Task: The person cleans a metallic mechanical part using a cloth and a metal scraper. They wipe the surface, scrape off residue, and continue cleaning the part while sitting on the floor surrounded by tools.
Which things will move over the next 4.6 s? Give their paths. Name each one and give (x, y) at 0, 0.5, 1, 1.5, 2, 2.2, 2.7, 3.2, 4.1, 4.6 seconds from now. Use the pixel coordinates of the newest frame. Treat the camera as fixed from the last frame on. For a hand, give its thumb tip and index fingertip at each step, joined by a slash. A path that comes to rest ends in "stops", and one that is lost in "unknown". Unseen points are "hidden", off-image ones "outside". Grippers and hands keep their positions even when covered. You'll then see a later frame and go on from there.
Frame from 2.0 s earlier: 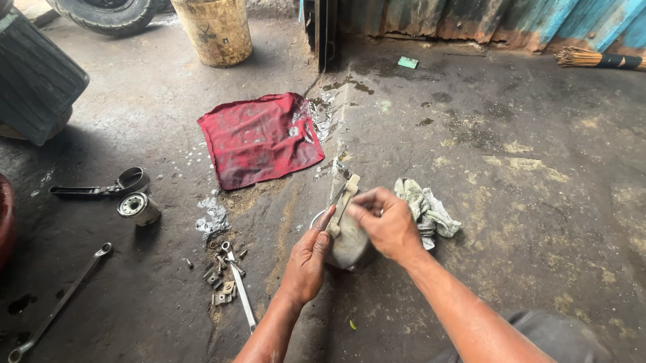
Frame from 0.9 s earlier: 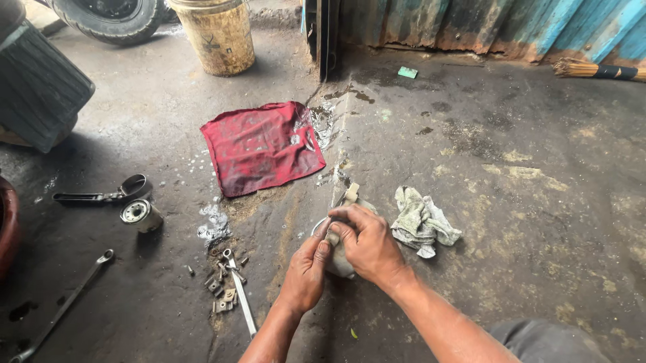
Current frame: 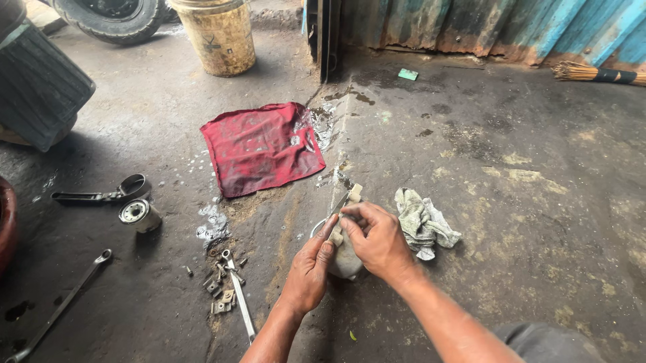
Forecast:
grey metal engine cover: (345, 245) (348, 241) (349, 241) (346, 232) (345, 243) (346, 241) (351, 238) (349, 242) (358, 234) (357, 232)
small reddish-brown sandpaper piece: hidden (370, 202) (354, 224) hidden hidden hidden (358, 198) (372, 217) (389, 241) (497, 294)
left hand: (331, 242)/(334, 216) (328, 244)/(332, 218) (334, 247)/(333, 216) (339, 247)/(333, 221) stops
right hand: (346, 222)/(344, 212) (368, 206)/(368, 195) (354, 231)/(348, 214) (345, 227)/(338, 219) (348, 222)/(341, 213) (344, 225)/(338, 215) (352, 217)/(348, 207) (352, 219)/(349, 210) (388, 251)/(386, 231) (477, 271)/(487, 253)

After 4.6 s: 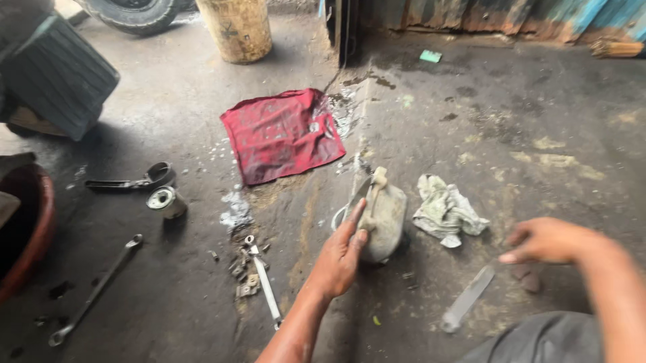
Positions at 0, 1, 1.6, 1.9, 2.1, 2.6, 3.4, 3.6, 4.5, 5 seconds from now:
flat serrated metal scraper blade: (468, 297) (457, 197) (408, 210) (382, 225) (379, 232) (365, 224) (373, 222) (370, 224) (375, 205) (376, 202)
right hand: (502, 262)/(512, 245) (445, 212)/(430, 207) (408, 228)/(410, 206) (388, 236)/(381, 214) (390, 232)/(385, 226) (372, 220)/(370, 213) (390, 216)/(383, 208) (388, 217)/(378, 212) (387, 210)/(388, 204) (384, 215)/(387, 211)

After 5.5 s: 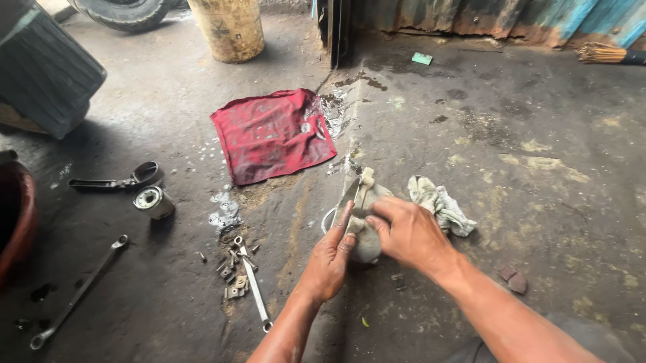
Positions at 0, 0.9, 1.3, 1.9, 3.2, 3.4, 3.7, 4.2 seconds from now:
flat serrated metal scraper blade: (362, 213) (359, 224) (370, 231) (384, 211) (367, 222) (365, 226) (376, 224) (372, 221)
left hand: (352, 237)/(347, 203) (352, 238)/(347, 203) (361, 242)/(350, 202) stops
right hand: (374, 212)/(376, 207) (367, 221)/(370, 213) (386, 232)/(379, 220) (391, 224)/(387, 213) (390, 232)/(386, 223) (385, 239)/(381, 225) (389, 235)/(388, 224) (394, 241)/(384, 225)

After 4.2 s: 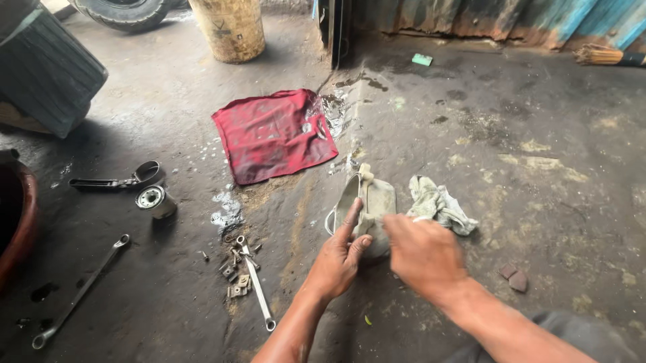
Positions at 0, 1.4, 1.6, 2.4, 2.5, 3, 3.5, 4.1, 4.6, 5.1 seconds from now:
flat serrated metal scraper blade: (373, 220) (369, 224) (372, 221) (391, 203) (393, 200) (400, 200) (392, 272) (386, 258) (398, 250) (379, 247)
left hand: (365, 241)/(353, 199) (366, 245)/(355, 199) (368, 243)/(355, 199) (363, 243)/(351, 200) (363, 237)/(342, 198) (364, 234)/(353, 200) (361, 231)/(352, 198) (359, 229)/(351, 197) (360, 232)/(365, 234) (353, 225)/(362, 236)
right hand: (396, 240)/(386, 224) (380, 231)/(387, 228) (378, 235)/(384, 230) (389, 223)/(391, 220) (400, 208)/(398, 200) (393, 205)/(389, 190) (385, 236)/(396, 224) (379, 233)/(392, 225) (398, 226)/(402, 223) (377, 231)/(386, 201)

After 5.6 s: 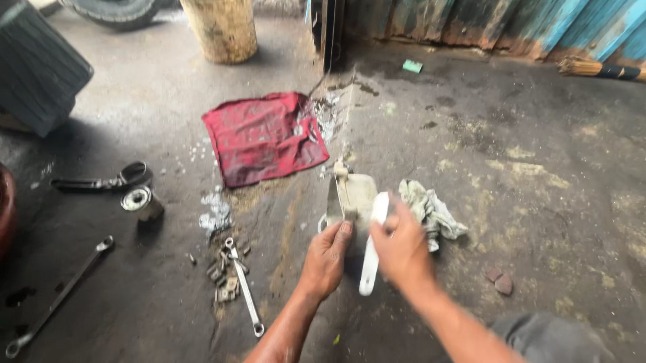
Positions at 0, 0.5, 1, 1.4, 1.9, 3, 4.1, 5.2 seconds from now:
grey metal engine cover: (354, 212) (351, 210) (357, 203) (356, 209) (355, 204) (355, 250) (352, 250) (359, 265)
flat serrated metal scraper blade: (373, 244) (364, 251) (362, 266) (377, 244) (360, 263) (442, 179) (431, 186) (441, 187)
left hand: (349, 226)/(356, 237) (348, 225)/(358, 235) (347, 222)/(357, 228) (354, 229)/(359, 235) (352, 229)/(361, 229) (349, 215)/(358, 236) (348, 218)/(354, 233) (335, 209)/(349, 233)
right hand: (373, 229)/(385, 200) (367, 234)/(383, 202) (362, 236)/(372, 210) (373, 225)/(378, 216) (365, 238)/(377, 209) (417, 191)/(406, 188) (384, 202)/(387, 219) (388, 218)/(386, 208)

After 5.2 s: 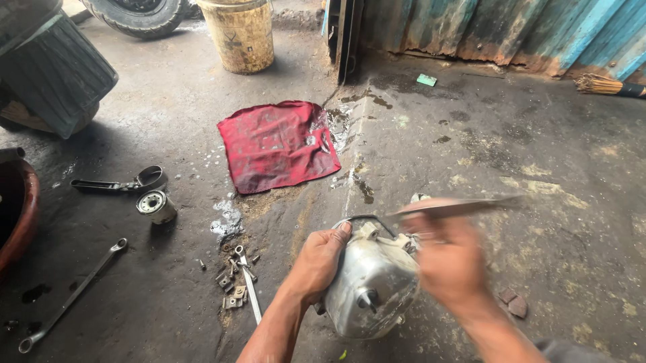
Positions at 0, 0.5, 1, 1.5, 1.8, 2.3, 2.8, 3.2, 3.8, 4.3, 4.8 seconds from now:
grey metal engine cover: (370, 283) (368, 289) (374, 289) (377, 272) (359, 259) (380, 271) (357, 259) stops
flat serrated metal scraper blade: (456, 208) (455, 212) (440, 199) (446, 200) (429, 201) (402, 202) (423, 213) (413, 210) (401, 213) (404, 217) (404, 204)
left hand: (348, 225)/(361, 250) (345, 227)/(359, 251) (341, 228)/(358, 249) (317, 224)/(350, 231) (298, 227)/(329, 222) (362, 239)/(357, 240) (308, 228)/(320, 242) (317, 227)/(324, 241) (317, 227)/(325, 241) (321, 229)/(324, 247) (324, 229)/(325, 247)
right hand: (402, 237)/(400, 227) (396, 231)/(391, 227) (393, 223)/(393, 222) (442, 204)/(424, 210) (423, 224)/(403, 232) (404, 209)/(396, 221) (398, 226)/(397, 224) (385, 224)/(387, 224) (383, 226)/(385, 228) (379, 234)/(381, 232) (374, 231)/(376, 230)

